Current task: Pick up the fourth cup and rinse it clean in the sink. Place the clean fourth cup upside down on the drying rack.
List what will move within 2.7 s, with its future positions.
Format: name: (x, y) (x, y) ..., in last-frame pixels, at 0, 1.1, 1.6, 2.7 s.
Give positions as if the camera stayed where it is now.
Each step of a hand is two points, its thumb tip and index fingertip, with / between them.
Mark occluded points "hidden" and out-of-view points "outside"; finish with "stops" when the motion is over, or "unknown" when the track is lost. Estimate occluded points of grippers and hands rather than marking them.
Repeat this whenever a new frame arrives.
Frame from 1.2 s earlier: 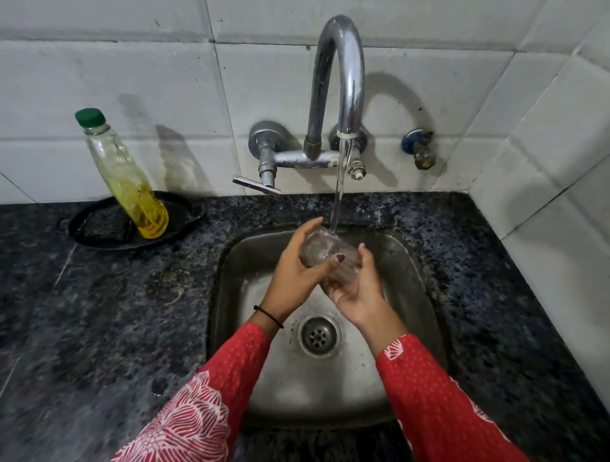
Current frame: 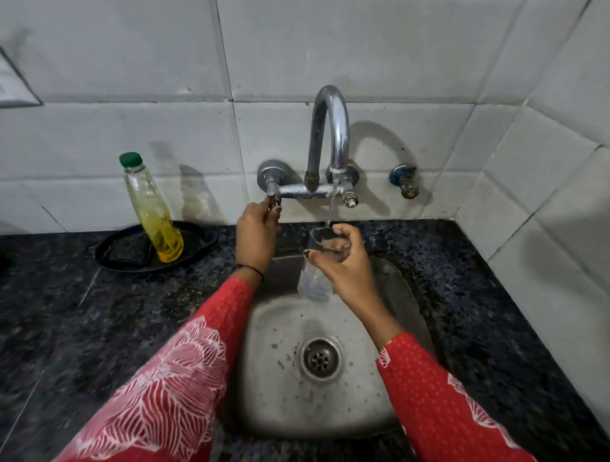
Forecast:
clear drinking glass: (322, 264) (238, 349) outside outside
chrome faucet lever handle: (274, 199) (254, 220) hidden hidden
left hand: (272, 208)/(274, 206) (245, 375)/(226, 339) outside outside
right hand: (306, 252)/(329, 229) (272, 346)/(270, 332) outside outside

